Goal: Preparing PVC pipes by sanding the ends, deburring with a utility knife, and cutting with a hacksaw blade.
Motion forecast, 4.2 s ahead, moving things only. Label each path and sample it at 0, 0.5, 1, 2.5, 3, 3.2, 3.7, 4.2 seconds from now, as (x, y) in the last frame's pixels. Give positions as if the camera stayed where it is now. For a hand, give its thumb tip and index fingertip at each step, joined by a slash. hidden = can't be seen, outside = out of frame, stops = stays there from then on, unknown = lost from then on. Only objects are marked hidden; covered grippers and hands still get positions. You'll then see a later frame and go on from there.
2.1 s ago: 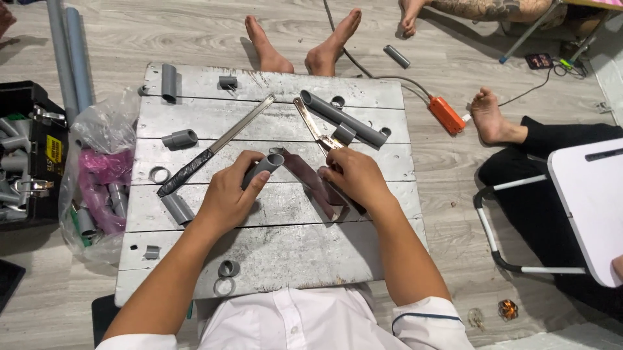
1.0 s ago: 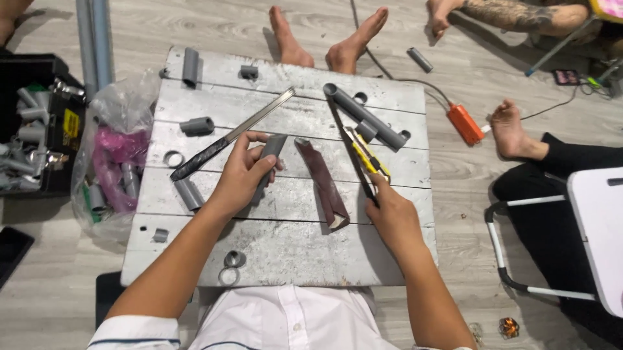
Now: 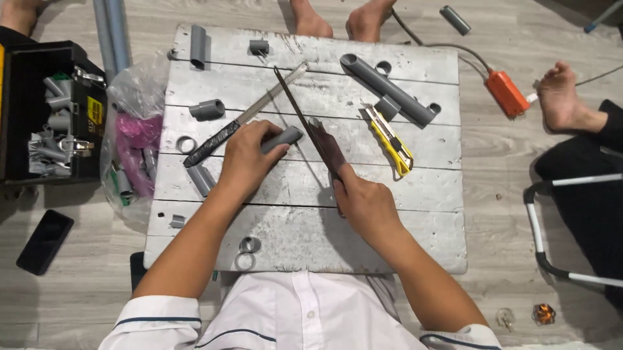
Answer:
gray PVC pipe with angled end: (273, 145) (278, 146) (278, 145) (280, 142) (285, 145) stops
dark hacksaw blade with thin black taped grip: (311, 134) (296, 147) (294, 149) (290, 130) (287, 122) (297, 135) stops
maroon sandpaper wrapped around a pipe: (330, 156) (330, 156) (330, 156) (317, 141) (313, 131) (311, 123) stops
left hand: (286, 149)/(278, 135) (284, 156)/(284, 138) (283, 155)/(281, 141) (285, 149)/(291, 135) (290, 151)/(296, 135) (290, 152)/(294, 135) (292, 152)/(292, 138) (293, 152)/(289, 140)
right hand: (339, 181)/(342, 183) (329, 194)/(327, 196) (326, 201)/(327, 205) (326, 178)/(323, 178) (319, 168)/(317, 169) (333, 186)/(332, 184) stops

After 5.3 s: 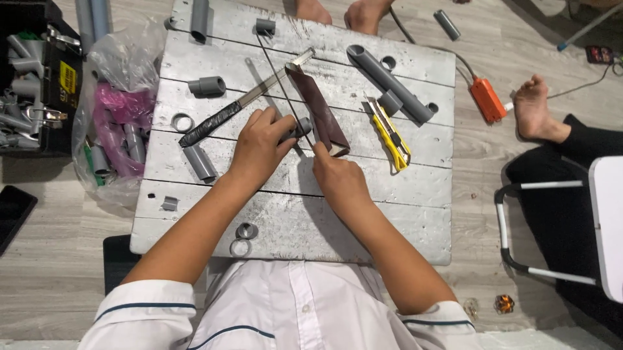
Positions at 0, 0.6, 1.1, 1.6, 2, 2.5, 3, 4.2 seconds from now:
gray PVC pipe with angled end: (288, 133) (287, 131) (288, 133) (287, 132) (286, 135) (280, 133) (276, 129) (277, 156)
dark hacksaw blade with thin black taped grip: (293, 107) (300, 125) (293, 106) (289, 104) (324, 154) (350, 137) (349, 139) (353, 161)
left hand: (291, 143)/(289, 131) (290, 140)/(290, 128) (292, 143)/(292, 129) (291, 142)/(289, 128) (293, 143)/(288, 129) (290, 139)/(289, 124) (287, 134)/(282, 118) (287, 158)/(287, 139)
right hand: (322, 159)/(319, 155) (329, 180)/(327, 175) (322, 158)/(319, 148) (318, 155)/(316, 152) (345, 194)/(345, 193) (367, 181)/(372, 182) (360, 214)/(366, 219) (303, 324)/(327, 321)

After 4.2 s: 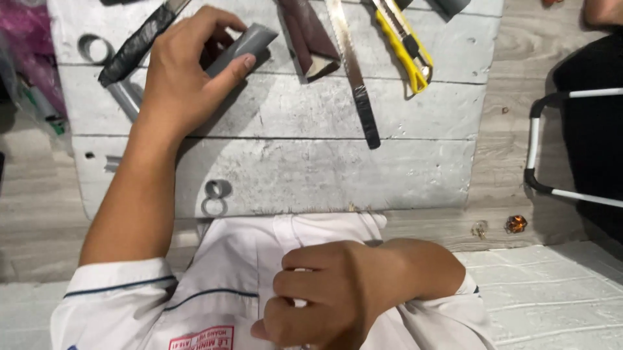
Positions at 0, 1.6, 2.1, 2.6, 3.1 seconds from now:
gray PVC pipe with angled end: (229, 60) (233, 41) (235, 44) (233, 45) (229, 43)
dark hacksaw blade with thin black taped grip: (350, 63) (270, 48) (267, 48) (263, 55) (263, 54)
left hand: (247, 62)/(239, 29) (246, 56)/(243, 27) (245, 57)/(237, 27) (244, 62)/(231, 2) (245, 62)/outside
right hand: (255, 322)/(286, 320) (328, 122)/(327, 125) (316, 131)/(330, 118) unknown

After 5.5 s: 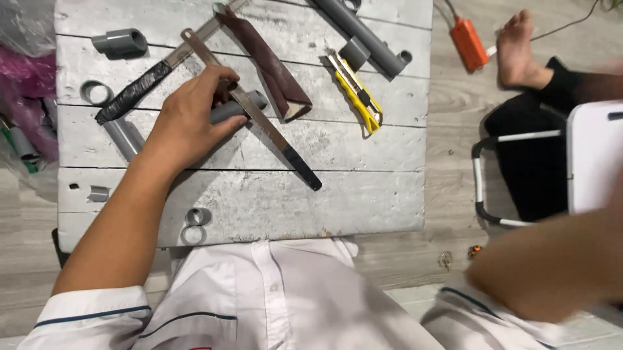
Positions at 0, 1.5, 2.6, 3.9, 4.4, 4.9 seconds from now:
gray PVC pipe with angled end: (230, 110) (232, 95) (237, 94) (247, 94) (249, 98) (244, 96)
dark hacksaw blade with thin black taped grip: (252, 111) (254, 102) (269, 111) (265, 81) (277, 103) (258, 81)
left hand: (237, 121)/(233, 77) (237, 109)/(234, 90) (246, 103)/(240, 87) (253, 105)/(246, 86) stops
right hand: outside/(561, 85) (299, 164)/(293, 151) (305, 163)/(296, 150) (306, 144)/(296, 132) (308, 151)/(306, 146) (304, 137)/(303, 138)

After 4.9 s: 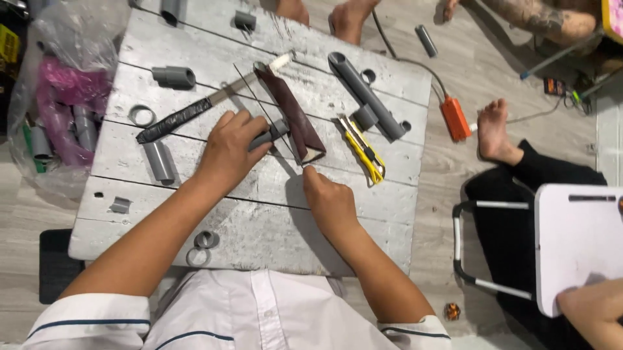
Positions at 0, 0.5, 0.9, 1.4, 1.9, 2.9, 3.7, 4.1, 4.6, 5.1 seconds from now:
dark hacksaw blade with thin black taped grip: (275, 126) (277, 123) (274, 126) (275, 134) (281, 143) (284, 148) (274, 126) (275, 124) (287, 142) (284, 133)
left hand: (267, 145)/(264, 130) (267, 142)/(267, 127) (269, 144)/(266, 126) (269, 143)/(269, 129) (268, 145)/(268, 131) (270, 148)/(271, 135) (272, 150)/(272, 138) (274, 152)/(273, 142) (275, 151)/(273, 138) (275, 149)/(274, 135)
right hand: (308, 177)/(307, 178) (309, 171)/(308, 175) (310, 168)/(308, 170) (307, 175)/(306, 176) (307, 179)/(307, 183) (305, 190)/(305, 191) (301, 180)/(301, 179) (298, 175)/(298, 177) (308, 190)/(307, 193) (304, 177)/(303, 176)

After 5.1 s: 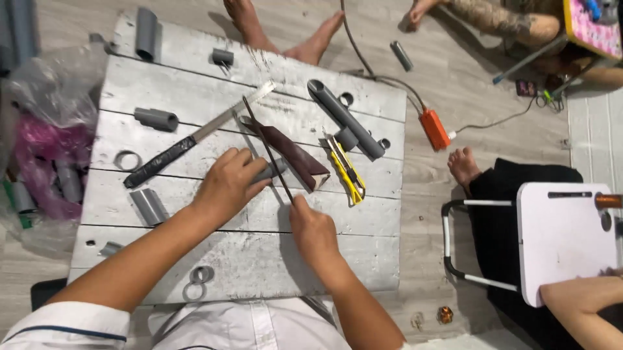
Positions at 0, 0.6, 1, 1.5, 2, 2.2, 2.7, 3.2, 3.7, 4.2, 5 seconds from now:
gray PVC pipe with angled end: (261, 173) (259, 161) (263, 168) (260, 169) (226, 129) (220, 126) (216, 122) (204, 115) (228, 129) (249, 147) (248, 142)
dark hacksaw blade with thin black taped grip: (273, 160) (281, 168) (285, 176) (303, 199) (319, 184) (319, 185) (319, 187) (326, 217) (301, 205) (301, 205) hidden
maroon sandpaper wrapped around a pipe: (289, 153) (289, 153) (289, 153) (289, 153) (289, 153) (289, 153) (289, 153) (289, 153) (284, 140) (257, 133) (249, 133)
left hand: (265, 179)/(262, 166) (265, 171)/(263, 158) (265, 174)/(266, 159) (271, 172)/(267, 157) (234, 130)/(229, 111) (225, 125)/(225, 106) (228, 129)/(214, 111) (206, 118)/(208, 105) (222, 134)/(233, 112) (241, 148)/(254, 129) (252, 151)/(258, 125)
right hand: (294, 203)/(293, 203) (299, 214)/(301, 209) (301, 217)/(306, 209) (324, 249)/(328, 247) (330, 222)/(338, 225) (328, 210)/(337, 211) (302, 169)/(319, 159) (300, 181)/(301, 178) (290, 144)/(293, 130) (275, 137)/(277, 137) (268, 139)/(273, 139)

